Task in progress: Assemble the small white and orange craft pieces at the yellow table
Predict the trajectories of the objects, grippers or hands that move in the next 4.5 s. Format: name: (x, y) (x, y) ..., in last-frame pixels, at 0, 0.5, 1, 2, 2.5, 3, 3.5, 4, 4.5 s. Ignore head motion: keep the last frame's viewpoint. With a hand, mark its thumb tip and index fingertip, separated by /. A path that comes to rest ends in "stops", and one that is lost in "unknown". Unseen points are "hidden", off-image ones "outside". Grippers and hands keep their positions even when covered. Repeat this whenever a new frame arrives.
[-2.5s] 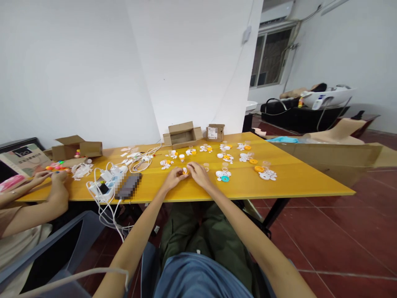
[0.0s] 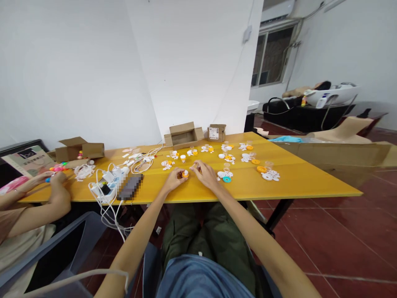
right hand: (191, 168)/(190, 166) (189, 175)/(184, 172) (189, 176)/(182, 174) (189, 175)/(184, 173) (190, 175)/(185, 175) (187, 174)/(183, 173) (187, 172)/(187, 175) (187, 175)/(185, 173) (186, 174)/(183, 173)

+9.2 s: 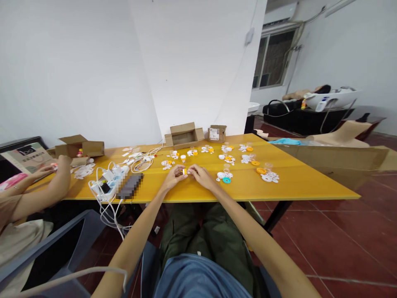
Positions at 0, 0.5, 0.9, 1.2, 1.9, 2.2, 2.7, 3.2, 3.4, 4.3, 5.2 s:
white and orange toy assembly: (185, 171) (185, 171) (185, 170) (189, 171) (189, 155) stops
bunch of small white craft pieces: (167, 164) (167, 164) (167, 164) (167, 164) (167, 164) (167, 164) (169, 164) (170, 164) (177, 168) (185, 170) (183, 173)
left hand: (188, 175)/(185, 169) (187, 174)/(186, 171) (186, 173)/(186, 168) (187, 175)/(186, 169) (185, 174)/(185, 174) (182, 175)/(185, 175) (176, 163)/(173, 155) (176, 165)/(176, 167) (183, 169)/(185, 169) (190, 173)/(193, 169) (182, 165)/(183, 168)
right hand: (188, 170)/(188, 173) (187, 171)/(188, 173) (185, 177)/(186, 174) (188, 177)/(185, 171) (190, 166)/(190, 159) (190, 173)/(188, 169) (190, 174)/(188, 173) (190, 174)/(188, 173) (190, 174)/(188, 173) (191, 175)/(186, 169) (184, 175)/(183, 173)

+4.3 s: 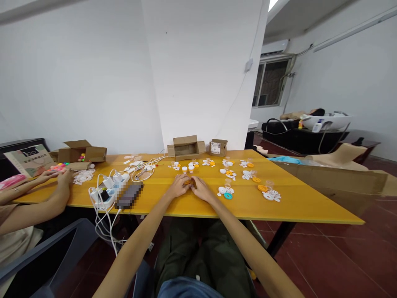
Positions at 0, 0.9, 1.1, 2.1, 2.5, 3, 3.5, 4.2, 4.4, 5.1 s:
left hand: (190, 185)/(194, 181) (183, 176)/(184, 180) (179, 177)/(181, 177) (182, 182)/(184, 178) (179, 181)/(181, 175) (176, 182)/(179, 176) (174, 182)/(177, 175) (173, 184)/(178, 175) (172, 185)/(178, 175) (181, 185)/(183, 181)
right hand: (191, 187)/(186, 181) (184, 187)/(183, 185) (186, 187)/(184, 186) (186, 186)/(182, 185) (185, 188)/(180, 186) (186, 187)/(184, 187) (188, 186)/(187, 186) (180, 191)/(179, 189) (181, 189)/(179, 183) (192, 185)/(189, 184)

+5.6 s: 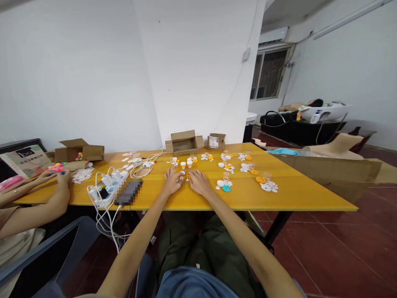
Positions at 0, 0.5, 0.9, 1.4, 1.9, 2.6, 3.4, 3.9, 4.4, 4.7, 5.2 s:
left hand: (181, 180)/(184, 177) (184, 182)/(188, 180) (180, 179)/(183, 173) (181, 182)/(184, 176) (178, 176)/(181, 173) (174, 173)/(176, 173) (178, 181)/(180, 182) stops
right hand: (190, 180)/(186, 178) (190, 178)/(188, 180) (186, 177)/(184, 176) (185, 181)/(182, 179) (185, 183)/(183, 180) (185, 181)/(184, 185) (185, 179)/(184, 181) (180, 184)/(179, 183) (179, 184)/(179, 184) (180, 184)/(179, 183) (181, 181)/(180, 181)

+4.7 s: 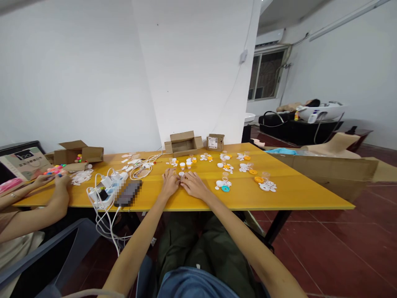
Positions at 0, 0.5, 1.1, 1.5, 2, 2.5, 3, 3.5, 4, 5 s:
left hand: (177, 181)/(180, 183) (178, 181)/(179, 182) (178, 181)/(181, 182) (179, 181)/(182, 183) (174, 173)/(174, 174) (171, 170)/(171, 173) (176, 172)/(177, 174) (177, 175)/(179, 174) (179, 177)/(181, 176) (184, 183)/(186, 183)
right hand: (180, 184)/(179, 184) (181, 182)/(180, 182) (181, 182)/(180, 182) (181, 181)/(180, 182) (178, 185)/(177, 184) (177, 187)/(176, 187) (180, 187)/(179, 188) (179, 188)/(179, 189) (180, 185)/(181, 187) (188, 181)/(183, 182)

